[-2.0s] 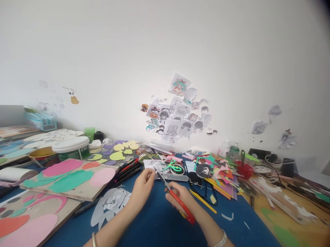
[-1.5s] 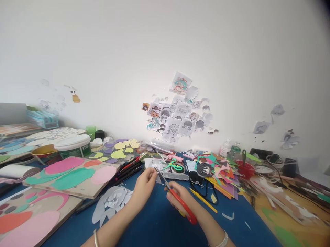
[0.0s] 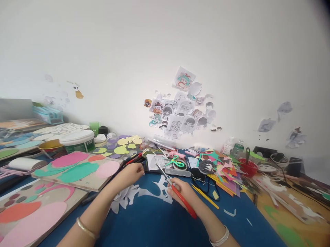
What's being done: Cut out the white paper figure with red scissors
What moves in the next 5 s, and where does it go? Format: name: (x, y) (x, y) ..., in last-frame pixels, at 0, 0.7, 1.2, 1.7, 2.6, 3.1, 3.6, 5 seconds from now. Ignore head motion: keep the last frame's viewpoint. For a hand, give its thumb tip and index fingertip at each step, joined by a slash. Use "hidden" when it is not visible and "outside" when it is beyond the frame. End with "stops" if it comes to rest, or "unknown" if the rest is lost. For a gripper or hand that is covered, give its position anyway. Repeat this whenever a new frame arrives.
red and yellow scissors: (177, 193) (178, 193) (183, 190) (182, 185) (177, 193) stops
white paper sheet with figure outlines: (161, 190) (161, 190) (168, 188) (171, 182) (155, 162) (159, 167) (158, 166) (155, 164)
left hand: (144, 174)/(142, 177) (130, 177)/(130, 181) (162, 193)/(166, 187) (170, 188)/(170, 186) (156, 162)/(153, 165) (162, 167)/(159, 174) (163, 167)/(159, 177) (160, 167)/(157, 176)
right hand: (168, 191)/(168, 190) (167, 191)/(169, 187) (177, 184)/(176, 176) (176, 185)/(174, 171) (166, 192)/(167, 183) (164, 190)/(165, 183) (165, 188)/(164, 181) (163, 190)/(164, 186)

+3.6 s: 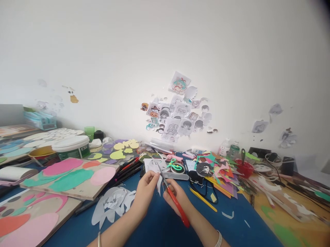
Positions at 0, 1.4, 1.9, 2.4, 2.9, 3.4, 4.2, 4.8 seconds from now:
left hand: (160, 172)/(157, 182) (157, 172)/(154, 181) (156, 172)/(153, 179) (157, 173)/(150, 180) (162, 179)/(161, 175) (159, 172)/(158, 178) (156, 170)/(155, 177) (157, 169)/(153, 179)
right hand: (162, 193)/(161, 186) (160, 195)/(162, 191) (160, 196)/(163, 192) (165, 195)/(165, 195) (168, 188)/(167, 191) (167, 188)/(166, 190) (165, 191)/(164, 191) (165, 192)/(165, 191)

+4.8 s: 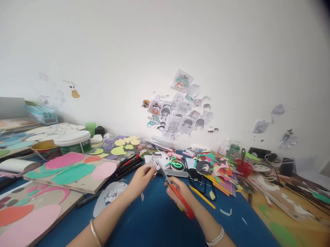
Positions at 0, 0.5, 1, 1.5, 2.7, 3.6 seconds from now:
left hand: (157, 166)/(154, 175) (158, 167)/(154, 177) (158, 167)/(154, 177) (158, 167)/(154, 176) (158, 167)/(154, 177) (161, 173)/(162, 178)

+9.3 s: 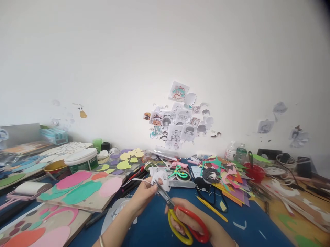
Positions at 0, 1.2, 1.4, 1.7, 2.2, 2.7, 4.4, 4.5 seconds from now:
red and yellow scissors: hidden (179, 212) (180, 212) (180, 212) (178, 211) (178, 211) (191, 204) (194, 201)
white paper sheet with figure outlines: (161, 178) (164, 181) (164, 182) (165, 182) (166, 183) (166, 183) (162, 181) (162, 181)
tiny white paper cutout: hidden hidden hidden hidden (154, 181) (154, 180) (158, 221) (159, 219)
left hand: (158, 185)/(162, 184) (159, 185)/(164, 187) (159, 185)/(164, 187) (159, 184)/(164, 188) (159, 180)/(165, 185) (160, 180)/(166, 184) (154, 208)/(155, 202) (155, 225)/(160, 218)

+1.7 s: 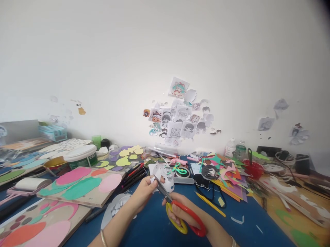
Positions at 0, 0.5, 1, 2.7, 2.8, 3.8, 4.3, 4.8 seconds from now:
red and yellow scissors: (178, 207) (177, 206) (177, 206) (190, 200) (193, 197) (183, 199) (177, 200) (180, 197)
tiny white paper cutout: hidden (153, 177) (152, 177) (157, 216) (158, 214) (161, 190) (170, 184) (171, 185)
left hand: (158, 181)/(163, 184) (158, 177)/(164, 181) (159, 176)/(165, 181) (153, 204)/(154, 198) (154, 220)/(159, 213) (167, 195)/(161, 198) (172, 198)/(169, 185) (175, 196)/(171, 187)
right hand: (172, 205)/(163, 206) (171, 203)/(163, 204) (170, 201)/(163, 204) (179, 192)/(181, 184) (181, 187)/(183, 181) unknown

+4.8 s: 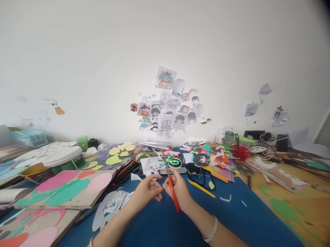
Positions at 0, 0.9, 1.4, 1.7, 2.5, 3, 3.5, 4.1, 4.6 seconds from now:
red and yellow scissors: (172, 187) (169, 194) (169, 194) (169, 195) (169, 196) (169, 194) (168, 196) (174, 188) (175, 182)
white paper sheet with figure outlines: (150, 169) (150, 169) (150, 169) (150, 169) (150, 169) (150, 169) (150, 169) (150, 169) (159, 174)
tiny white paper cutout: (162, 177) (152, 173) (152, 174) (152, 174) (152, 174) (150, 174) (117, 193) hidden hidden
left hand: (166, 187)/(162, 179) (153, 172)/(152, 178) (152, 172)/(151, 179) (152, 173)/(151, 180) (152, 173)/(152, 180) (150, 175)/(150, 181) (113, 200)/(113, 203) (144, 175)/(141, 175) (155, 179)/(153, 182)
right hand: (164, 185)/(165, 172) (158, 196)/(160, 179) (159, 195)/(160, 181) (159, 195)/(160, 182) (157, 195)/(157, 184) (158, 193)/(158, 186) (156, 196)/(158, 188) (162, 183)/(164, 176) (166, 175)/(169, 168)

